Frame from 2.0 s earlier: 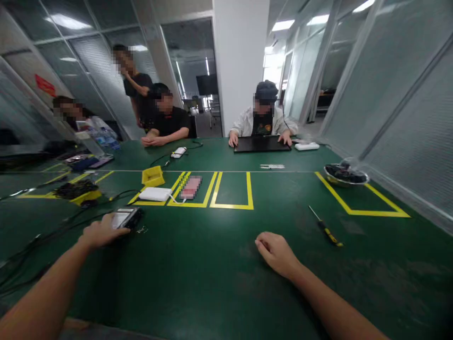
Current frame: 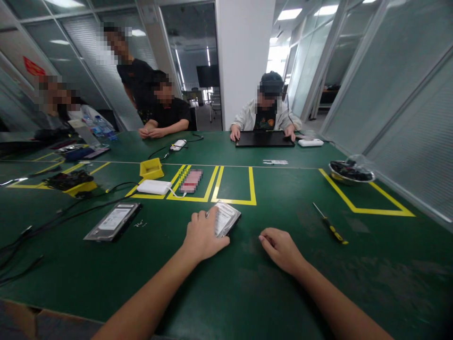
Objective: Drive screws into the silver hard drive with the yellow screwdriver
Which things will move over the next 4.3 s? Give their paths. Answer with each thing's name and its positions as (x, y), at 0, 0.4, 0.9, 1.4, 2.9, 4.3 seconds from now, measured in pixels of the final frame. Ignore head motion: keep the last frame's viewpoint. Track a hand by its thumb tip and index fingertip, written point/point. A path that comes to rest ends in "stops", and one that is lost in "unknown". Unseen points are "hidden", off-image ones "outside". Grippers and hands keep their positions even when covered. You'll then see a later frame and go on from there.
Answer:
silver hard drive: (222, 221) (228, 227) (226, 233) (232, 245) stops
left hand: (226, 237)/(217, 208) (232, 243)/(227, 216) (229, 232)/(227, 219) (224, 230)/(228, 224) (216, 224)/(219, 223) (177, 218)/(169, 210)
right hand: (262, 236)/(262, 243) (261, 236)/(261, 243) (261, 237)/(261, 243) (261, 237)/(260, 241) (244, 281)/(237, 246) (245, 280)/(237, 245)

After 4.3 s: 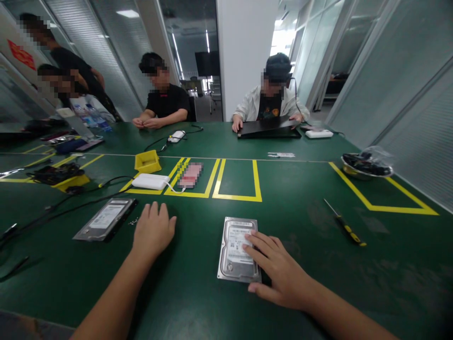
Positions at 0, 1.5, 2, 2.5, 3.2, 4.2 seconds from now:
left hand: (174, 217)/(165, 207) (146, 219)/(146, 203) unknown

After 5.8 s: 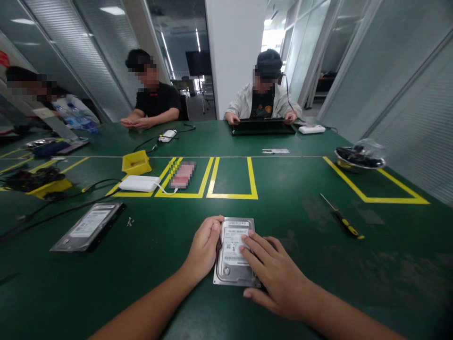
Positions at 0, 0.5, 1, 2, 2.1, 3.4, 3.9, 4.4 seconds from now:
left hand: (219, 223)/(225, 222) (220, 223)/(227, 223) (225, 223)/(231, 224) (224, 216)/(225, 215) (224, 216)/(225, 215) (227, 218)/(227, 219) stops

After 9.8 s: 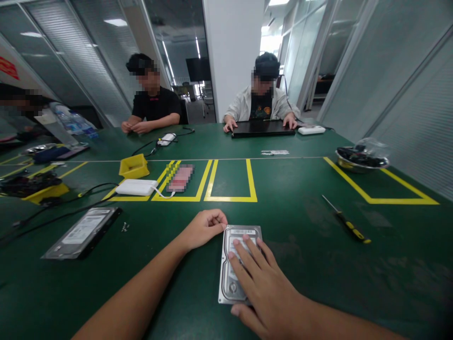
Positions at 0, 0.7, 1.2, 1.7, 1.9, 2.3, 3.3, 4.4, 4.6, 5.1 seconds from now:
yellow and black screwdriver: (346, 222) (342, 219) (336, 210) (307, 199) (281, 190) (245, 196) (224, 205) stops
right hand: (237, 311)/(227, 258) (344, 221)/(345, 221) (340, 221)/(331, 212) unknown

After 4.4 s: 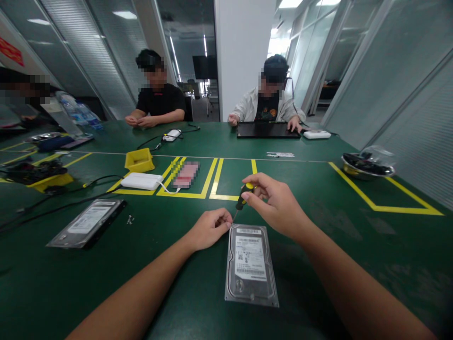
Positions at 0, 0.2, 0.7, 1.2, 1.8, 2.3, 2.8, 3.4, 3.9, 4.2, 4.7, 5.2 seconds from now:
yellow and black screwdriver: (241, 202) (241, 201) (240, 200) (237, 202) (235, 204) (234, 205) (234, 207) (234, 208) (235, 207) (235, 211) (237, 207) (234, 205)
right hand: (245, 194)/(242, 184) (246, 194)/(241, 185) (244, 191)/(239, 182) (242, 195)/(232, 186) (241, 197)/(227, 190) (241, 197)/(229, 191) (242, 197)/(229, 194) (238, 197)/(231, 193) (241, 197)/(231, 193) (237, 199)/(232, 196) (242, 195)/(234, 193) (244, 197)/(226, 193)

